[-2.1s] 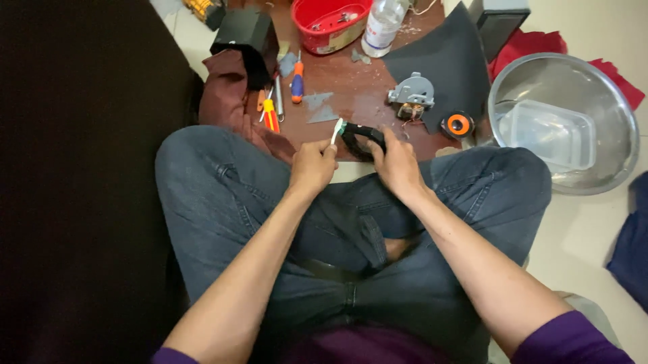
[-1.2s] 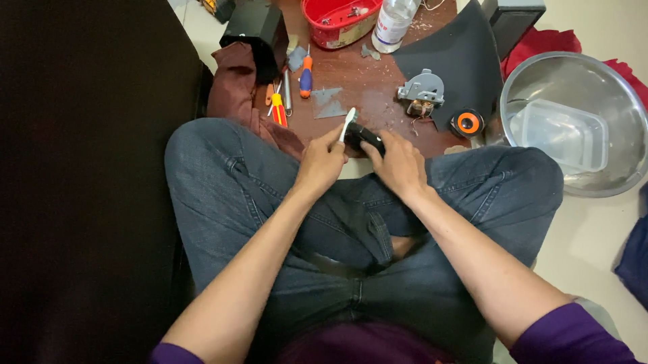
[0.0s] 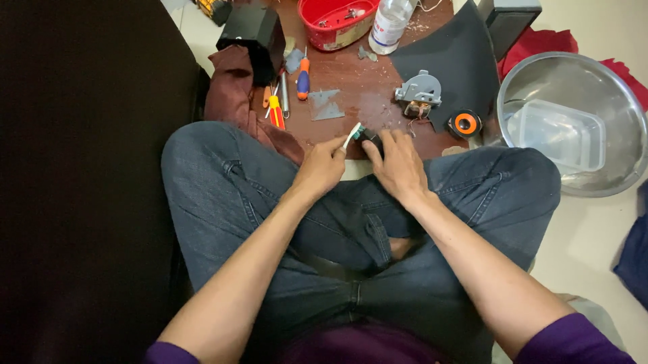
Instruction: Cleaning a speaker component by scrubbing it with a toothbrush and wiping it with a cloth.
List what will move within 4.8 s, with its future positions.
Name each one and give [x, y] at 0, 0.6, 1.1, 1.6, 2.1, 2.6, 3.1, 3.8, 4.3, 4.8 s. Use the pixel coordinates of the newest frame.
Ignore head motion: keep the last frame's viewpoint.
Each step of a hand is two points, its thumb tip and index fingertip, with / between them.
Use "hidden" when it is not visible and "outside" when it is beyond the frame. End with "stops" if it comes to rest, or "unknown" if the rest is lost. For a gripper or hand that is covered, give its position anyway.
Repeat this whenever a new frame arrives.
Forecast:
white and teal toothbrush: [345, 146] [336, 139] [337, 141] [343, 141] [350, 139] [347, 135] [336, 133] [343, 139] [342, 135] [349, 141]
left hand: [340, 149]/[349, 139] [333, 146]/[340, 129] [337, 146]/[342, 131] [341, 149]/[348, 134] [345, 148]/[355, 132] [341, 144]/[351, 134] [330, 137]/[336, 126] [338, 141]/[344, 130] [338, 141]/[345, 120] [345, 149]/[353, 131]
right hand: [366, 143]/[379, 139] [370, 147]/[380, 138] [372, 147]/[381, 139] [372, 145]/[383, 138] [375, 145]/[388, 136] [378, 143]/[387, 130] [382, 141]/[395, 125] [377, 148]/[389, 133] [380, 136]/[393, 131] [375, 144]/[385, 135]

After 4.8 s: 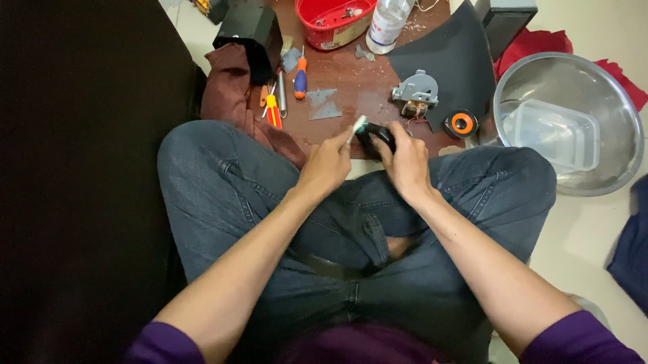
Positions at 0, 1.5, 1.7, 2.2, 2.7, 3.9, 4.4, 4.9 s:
white and teal toothbrush: [348, 141] [350, 147] [372, 150] [365, 152] [349, 152] [344, 164] [342, 159] [345, 154]
black speaker frame: [376, 140] [378, 153] [380, 151] [381, 153] [377, 154] [378, 155] [375, 154] [370, 148]
left hand: [344, 149]/[352, 130] [349, 151]/[350, 136] [367, 158]/[376, 141] [358, 162]/[371, 149] [342, 167]/[352, 154] [335, 171]/[341, 168] [332, 160]/[347, 157] [336, 148]/[343, 144]
right hand: [374, 144]/[384, 134] [389, 141]/[400, 133] [390, 141]/[399, 139] [392, 140]/[401, 139] [391, 141]/[400, 137] [390, 142]/[398, 138] [384, 140]/[391, 130] [378, 139]/[385, 127]

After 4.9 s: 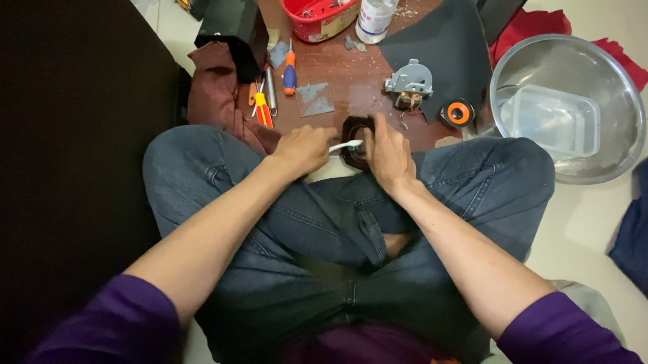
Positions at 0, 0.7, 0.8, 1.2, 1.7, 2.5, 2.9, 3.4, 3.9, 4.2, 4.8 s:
white and teal toothbrush: [334, 149] [324, 126] [325, 125] [329, 123] [341, 147] [338, 148] [333, 146] [333, 151] [333, 148] [344, 154] [334, 145]
black speaker frame: [359, 142] [351, 126] [352, 123] [356, 122] [358, 119] [357, 122] stops
left hand: [325, 143]/[333, 138] [313, 134]/[320, 125] [315, 134]/[322, 120] [313, 134]/[328, 117] [338, 150]/[340, 157] [331, 152]/[336, 147] [329, 153]/[333, 148] [332, 160]/[333, 154] [327, 156]/[333, 153] [340, 158]/[341, 150] [337, 143]/[347, 142]
right hand: [367, 131]/[374, 119] [361, 138]/[373, 127] [363, 138]/[377, 126] [363, 139]/[379, 126] [365, 136]/[381, 127] stops

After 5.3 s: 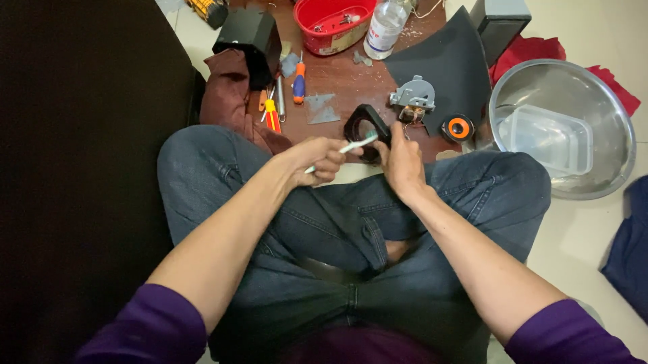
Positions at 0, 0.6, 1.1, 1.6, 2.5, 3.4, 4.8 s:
white and teal toothbrush: [341, 152] [354, 151] [339, 157] [337, 155] [334, 170] [335, 133] [343, 145]
black speaker frame: [367, 132] [367, 157] [366, 159] [366, 160] [361, 159] [368, 130] [365, 136]
left hand: [342, 144]/[349, 147] [334, 152]/[355, 147] [324, 159]/[328, 155] [320, 166]/[320, 159] [326, 176]/[322, 171] [317, 141]/[318, 139] [324, 162]/[322, 161]
right hand: [375, 146]/[391, 132] [384, 135]/[386, 137] [379, 137]/[379, 140] [376, 138]/[378, 140] [377, 135]/[377, 137] [373, 155]/[369, 140] [364, 150]/[381, 117]

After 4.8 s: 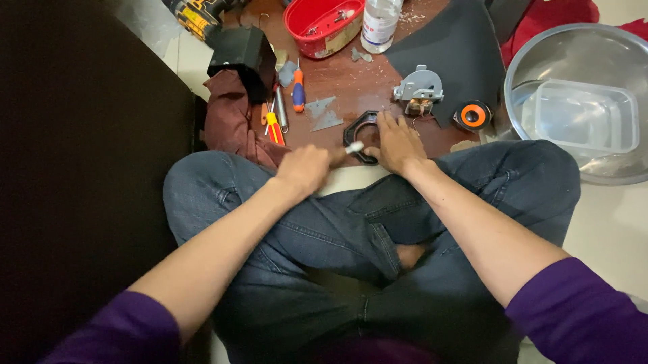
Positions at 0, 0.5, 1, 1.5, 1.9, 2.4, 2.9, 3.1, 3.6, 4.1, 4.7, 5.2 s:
white and teal toothbrush: [341, 153] [341, 152] [334, 149] [327, 150] [327, 147] [316, 147] [313, 156] [319, 159] [318, 160] [309, 151] [319, 165] [328, 171]
left hand: [323, 173]/[323, 171] [321, 170]/[318, 169] [313, 165]/[313, 165] [315, 162]/[315, 163] [311, 163]/[307, 161] [311, 161]/[310, 160] [321, 166]/[319, 164] [320, 168]/[319, 166] [321, 167]/[322, 167] [322, 157]/[327, 155] [319, 178]/[320, 174] [331, 188]/[325, 183]
right hand: [367, 152]/[381, 115] [368, 152]/[381, 115] [360, 163]/[385, 123] [360, 162]/[384, 123] [361, 163]/[384, 123] [360, 161]/[385, 122] [359, 161]/[387, 123] [359, 161]/[387, 123] [360, 162]/[387, 123] [366, 168]/[370, 114] stops

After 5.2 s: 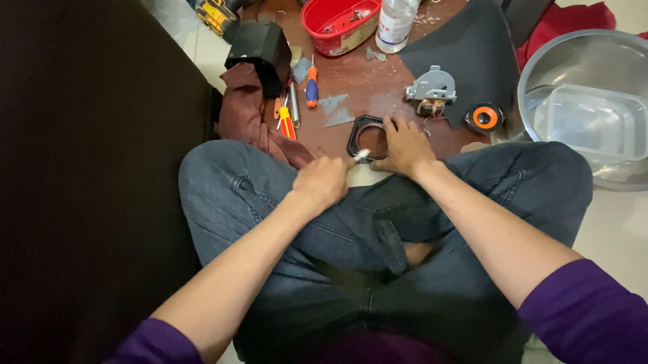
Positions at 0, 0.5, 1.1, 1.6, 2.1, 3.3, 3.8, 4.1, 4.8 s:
white and teal toothbrush: [350, 162] [356, 161] [352, 155] [332, 128] [344, 117] stops
black speaker frame: [370, 139] [372, 136] [365, 132] [374, 133] [408, 126] [400, 153] [389, 162] stops
brown cloth: [246, 113] [246, 113] [246, 113] [246, 113] [251, 119] [277, 105] [325, 152] [343, 158] [348, 158]
left hand: [343, 184]/[337, 178] [346, 177]/[357, 168] [343, 181]/[344, 175] [336, 141]/[335, 123] [278, 95]/[258, 80] [295, 84]/[282, 68] [385, 143]/[385, 131] [390, 147]/[390, 130] [373, 112]/[385, 111]
right hand: [377, 165]/[388, 119] [366, 165]/[396, 124] [377, 156]/[396, 128] [384, 139]/[403, 121] [431, 84]/[416, 106] [428, 120]/[387, 125] [408, 124]/[380, 134] [402, 127]/[378, 142] [401, 127]/[370, 142]

